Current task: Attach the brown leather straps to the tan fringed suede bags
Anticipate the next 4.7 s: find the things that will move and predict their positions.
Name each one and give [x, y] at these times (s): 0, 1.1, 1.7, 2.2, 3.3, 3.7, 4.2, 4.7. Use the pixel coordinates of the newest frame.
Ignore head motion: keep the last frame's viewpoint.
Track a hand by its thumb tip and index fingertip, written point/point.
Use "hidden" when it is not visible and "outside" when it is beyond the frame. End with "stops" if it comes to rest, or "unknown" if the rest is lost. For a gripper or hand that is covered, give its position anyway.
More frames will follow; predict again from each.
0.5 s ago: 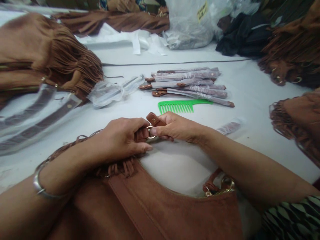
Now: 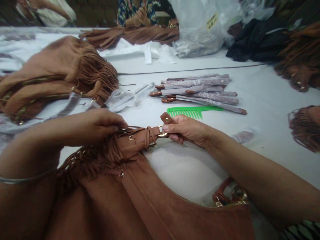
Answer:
right hand: [162, 127]/[169, 133] [164, 129]/[167, 137] [173, 126]/[175, 131] [174, 125]/[173, 129] [169, 133]/[176, 137] [167, 132]/[173, 137] [171, 136]/[177, 139] [170, 139]/[175, 142]

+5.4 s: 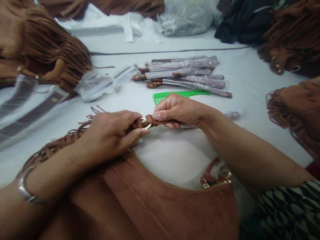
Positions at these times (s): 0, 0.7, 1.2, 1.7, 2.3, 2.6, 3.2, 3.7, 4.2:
tan fringed suede bag: [129, 200] [127, 196] [127, 195] [121, 187] [124, 201] stops
brown leather strap in plastic sleeve: [190, 125] [195, 129] [194, 127] [197, 116] [220, 134] [225, 140] [193, 141] [183, 133] [183, 135]
left hand: [147, 132]/[140, 126] [146, 132]/[142, 117] [138, 134]/[138, 107] [139, 111]/[133, 113] [243, 159]/[221, 160] [217, 141]/[216, 152] [182, 117]/[182, 117] [158, 108]/[157, 113] [159, 109]/[159, 116]
right hand: [152, 119]/[162, 124] [153, 126]/[160, 133] [148, 119]/[156, 122] [171, 94]/[165, 89] [234, 152]/[235, 151] [234, 155]/[230, 153] [190, 143]/[193, 143] [168, 135]/[170, 132] [148, 91]/[148, 97]

